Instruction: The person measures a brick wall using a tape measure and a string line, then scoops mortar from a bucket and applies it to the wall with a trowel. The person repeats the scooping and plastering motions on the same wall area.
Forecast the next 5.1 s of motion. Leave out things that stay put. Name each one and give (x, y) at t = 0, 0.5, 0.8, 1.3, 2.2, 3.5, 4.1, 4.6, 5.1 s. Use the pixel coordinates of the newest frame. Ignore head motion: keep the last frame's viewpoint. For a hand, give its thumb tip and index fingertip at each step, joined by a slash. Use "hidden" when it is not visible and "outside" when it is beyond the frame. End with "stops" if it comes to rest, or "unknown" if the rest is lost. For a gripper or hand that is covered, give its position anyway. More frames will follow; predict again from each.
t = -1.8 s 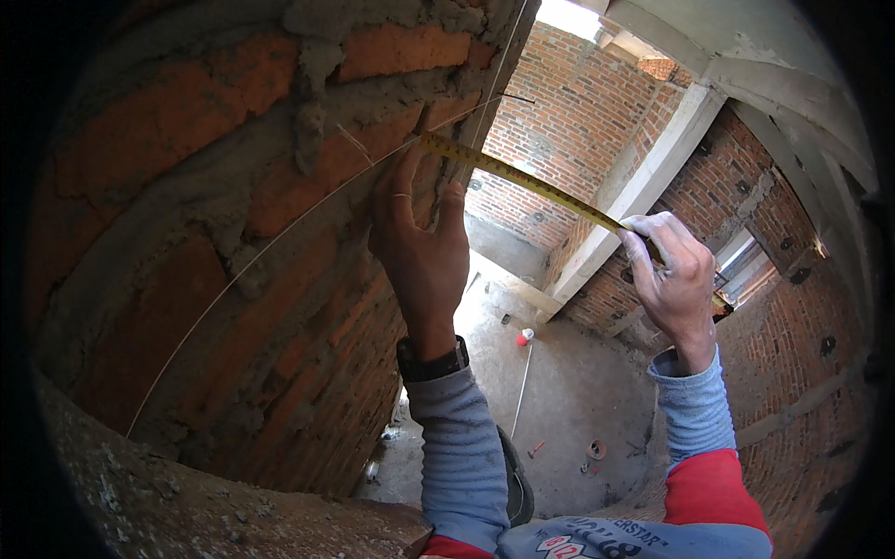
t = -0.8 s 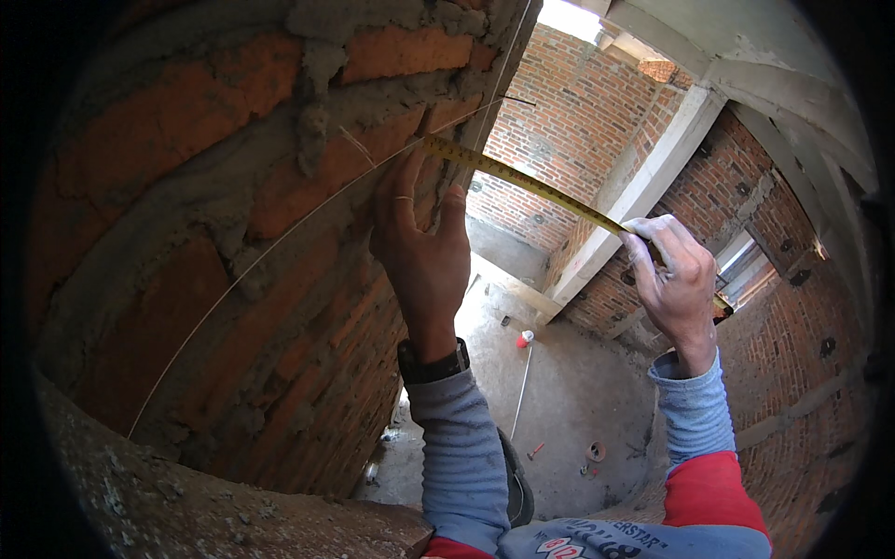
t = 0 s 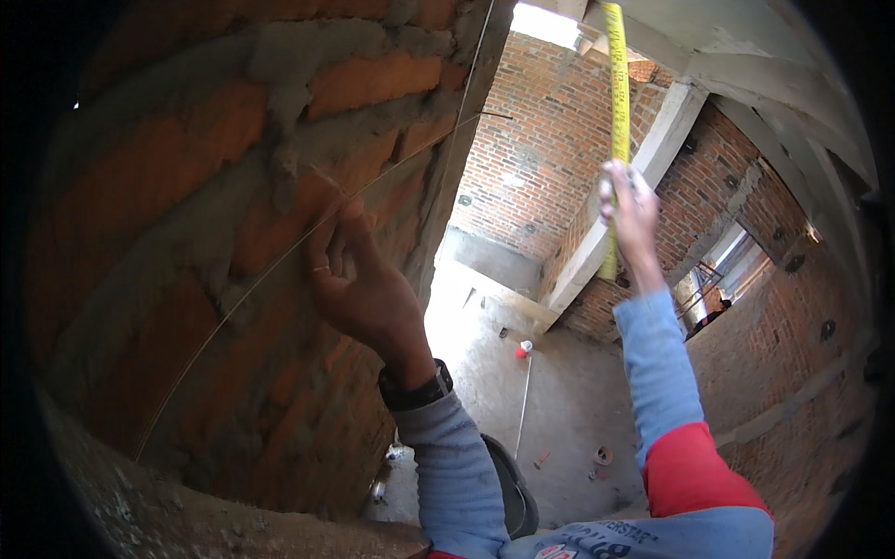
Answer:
yellow measuring tape strip: (620, 140) (515, 123) (510, 118) (506, 118) (506, 119) (567, 202) (562, 205) stops
left hand: (354, 203)/(349, 201) (349, 209)/(343, 207) (351, 211)/(346, 213) (356, 211)/(351, 212) (353, 213)/(347, 210) (452, 201)/(404, 162) stops
right hand: (610, 163)/(601, 173) (496, 103)/(497, 113) (483, 106)/(486, 114) (479, 106)/(482, 115) (485, 100)/(483, 114) (630, 230)/(631, 221) (622, 232)/(623, 222) (624, 235)/(622, 223) (617, 234)/(621, 225)

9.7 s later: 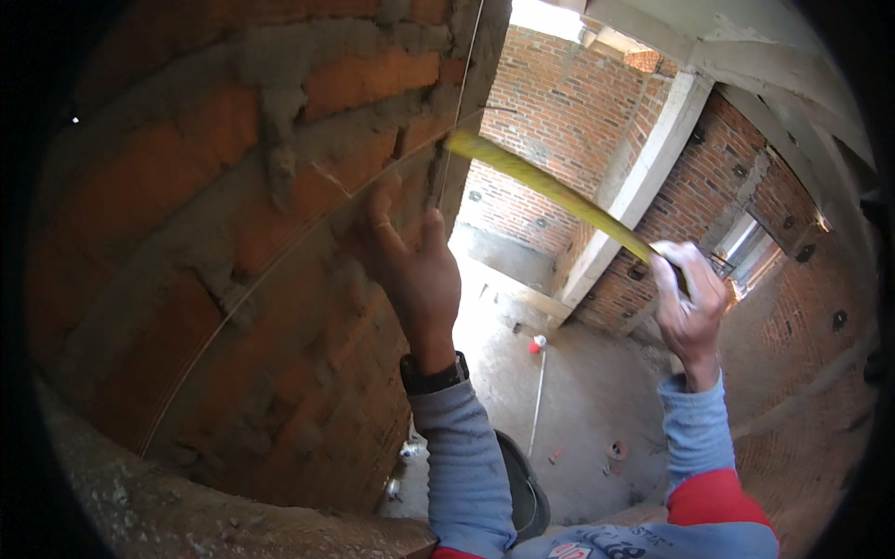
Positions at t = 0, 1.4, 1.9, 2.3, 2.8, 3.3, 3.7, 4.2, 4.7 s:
yellow measuring tape strip: (580, 207) (413, 511) (473, 529) (605, 458) (586, 490) (575, 494) hidden hidden hidden
right hand: (660, 258)/(659, 251) (439, 555)/(424, 557) (475, 547)/(454, 549) (585, 495)/(567, 494) (585, 500)/(582, 496) (580, 504)/(587, 499) outside outside outside

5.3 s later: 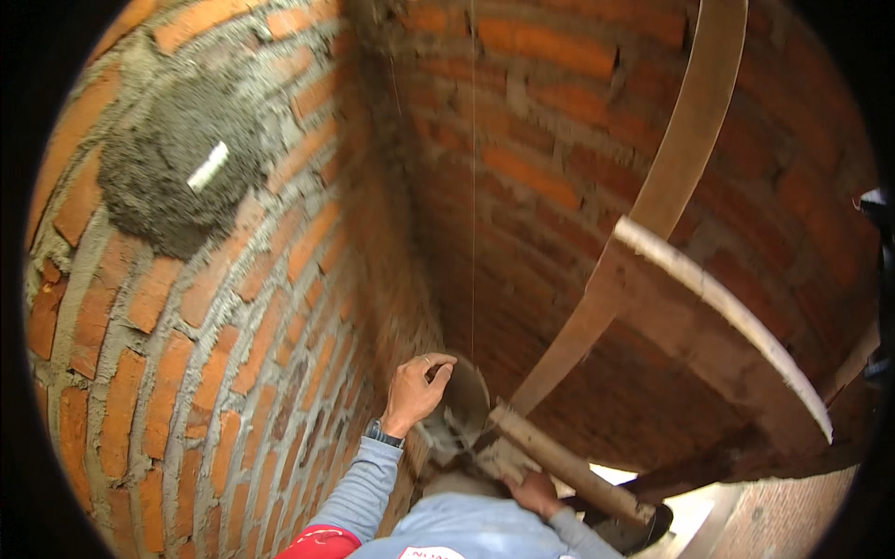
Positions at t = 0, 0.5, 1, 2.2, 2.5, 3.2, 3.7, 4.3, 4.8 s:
steel trowel with wooden handle: (482, 461) (495, 465) (564, 499) (607, 478) (622, 464) (609, 448) (608, 468) (620, 488) (485, 500)
white string line with nail: (473, 182) (473, 182) (470, 166) hidden hidden hidden (366, 441) hidden hidden
left hand: (449, 366)/(449, 358) outside outside unknown
right hand: (499, 476)/(520, 474) (520, 477)/(530, 466) (596, 534)/(606, 521) (659, 513)/(665, 493) (676, 485)/(688, 458) (678, 458)/(685, 428) (671, 474)/(674, 449) (678, 504)/(692, 478) (547, 538)/(554, 500)

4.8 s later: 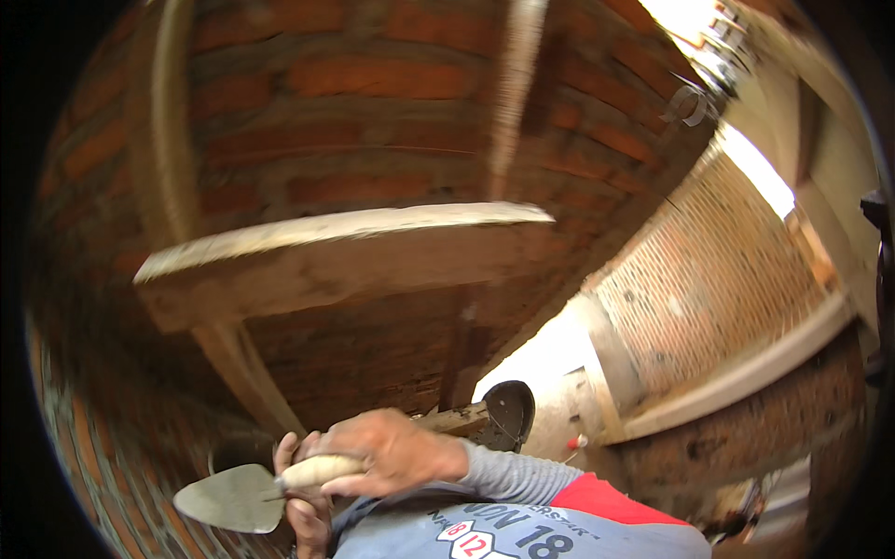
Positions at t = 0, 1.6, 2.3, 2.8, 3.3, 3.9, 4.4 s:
steel trowel with wooden handle: (266, 492) (196, 475) (173, 422) (175, 416) (325, 393) (537, 416) (526, 462)
white string line with looped end: (681, 112) (653, 145) (664, 344) (641, 456) hidden hidden hidden
left hand: (303, 509)/(293, 441) (196, 484)/(214, 448) (154, 451)/(164, 405) (143, 420)/(157, 377) (436, 433)/(438, 412) (334, 348)/(347, 341) (286, 177)/(284, 168)
right hand: (340, 492)/(314, 457) (711, 72)/(724, 67) unknown

